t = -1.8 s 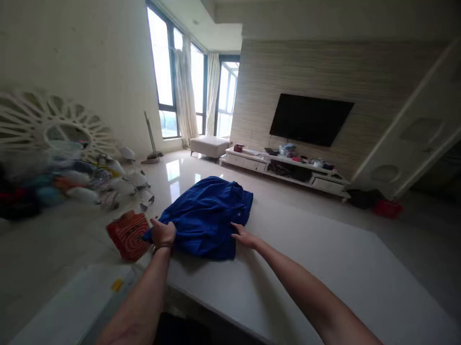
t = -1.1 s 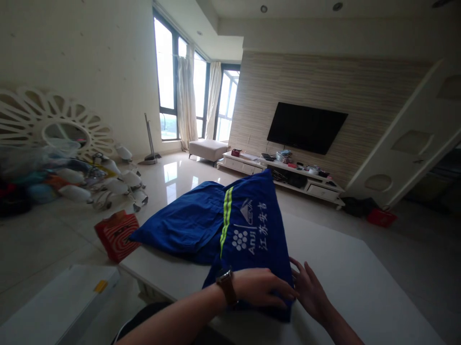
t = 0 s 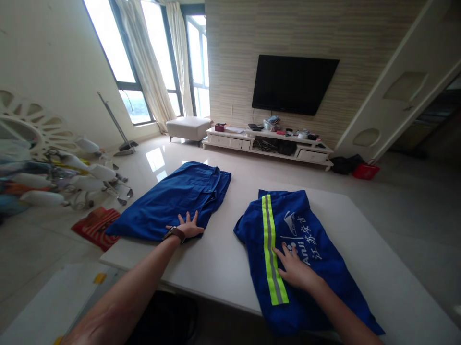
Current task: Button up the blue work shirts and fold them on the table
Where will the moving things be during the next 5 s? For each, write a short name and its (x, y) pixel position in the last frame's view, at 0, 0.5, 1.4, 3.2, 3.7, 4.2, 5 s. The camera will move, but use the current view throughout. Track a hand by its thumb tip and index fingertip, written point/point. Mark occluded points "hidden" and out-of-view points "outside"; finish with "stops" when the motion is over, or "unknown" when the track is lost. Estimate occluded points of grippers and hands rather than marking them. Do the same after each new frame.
blue work shirt with reflective stripes: (297, 257) (296, 257) (298, 255) hidden (282, 239) (272, 246) (272, 258)
left hand: (203, 228)/(197, 213) (195, 222)/(191, 208) (228, 239)/(236, 221) unknown
right hand: (278, 272)/(273, 249) (280, 271)/(273, 249) (307, 266)/(296, 247) unknown

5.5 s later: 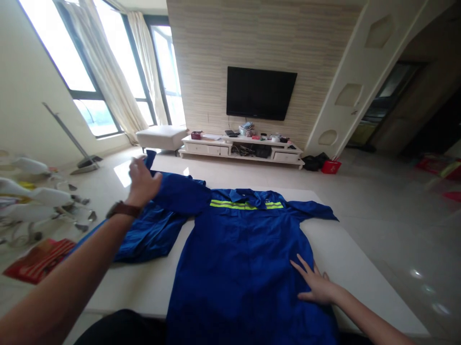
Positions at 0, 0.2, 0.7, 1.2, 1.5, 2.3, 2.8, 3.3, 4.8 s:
blue work shirt with reflective stripes: (245, 261) (247, 260) (244, 254) (238, 240) (240, 241) (242, 243) (243, 242) (244, 241) (241, 238)
right hand: (301, 298)/(290, 261) (299, 297)/(291, 262) (291, 287)/(287, 255) (261, 265)/(257, 245) (236, 320)/(226, 282) (241, 309)/(233, 294) (238, 301)/(237, 292) (245, 285)/(245, 279) (244, 277)/(240, 274)

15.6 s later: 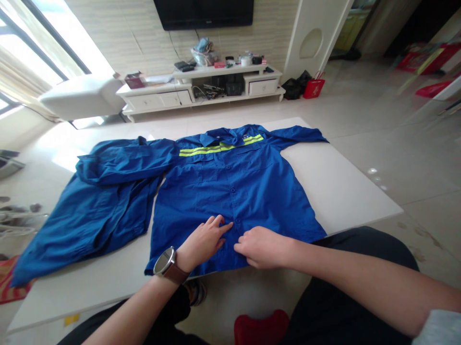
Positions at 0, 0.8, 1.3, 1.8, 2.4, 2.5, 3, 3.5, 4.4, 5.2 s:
left hand: (223, 238)/(233, 226) (227, 254)/(227, 256) (231, 249)/(225, 259) (231, 259)/(230, 268) (226, 233)/(228, 231) (225, 228)/(229, 229) (232, 220)/(230, 229) (233, 219)/(234, 222) (235, 223)/(236, 230) (235, 226)/(233, 231)
right hand: (246, 257)/(244, 253) (246, 258)/(243, 255) (247, 259)/(244, 256) (247, 258)/(244, 256) (235, 264)/(238, 268) (237, 257)/(239, 262) (237, 226)/(237, 220) (241, 214)/(237, 219) (243, 216)/(241, 218) (239, 221)/(238, 224)

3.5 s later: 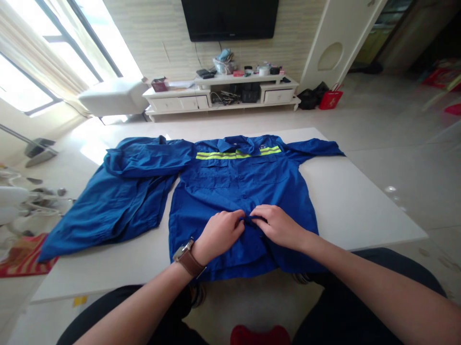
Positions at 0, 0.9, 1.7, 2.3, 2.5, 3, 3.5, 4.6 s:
blue work shirt with reflective stripes: (242, 199) (243, 200) (241, 199) (241, 200) (241, 199) (241, 201) (243, 204) (244, 212)
left hand: (244, 223)/(244, 226) (246, 227)/(246, 234) (245, 230)/(243, 235) (246, 229)/(244, 234) (245, 229)/(243, 233) (245, 231)/(243, 235) (246, 281)/(247, 261) unknown
right hand: (253, 219)/(248, 223) (254, 221)/(252, 223) (250, 226)/(248, 228) (251, 226)/(250, 228) (250, 226)/(250, 227) (253, 222)/(253, 226) (262, 217)/(258, 215) (268, 260)/(262, 268)

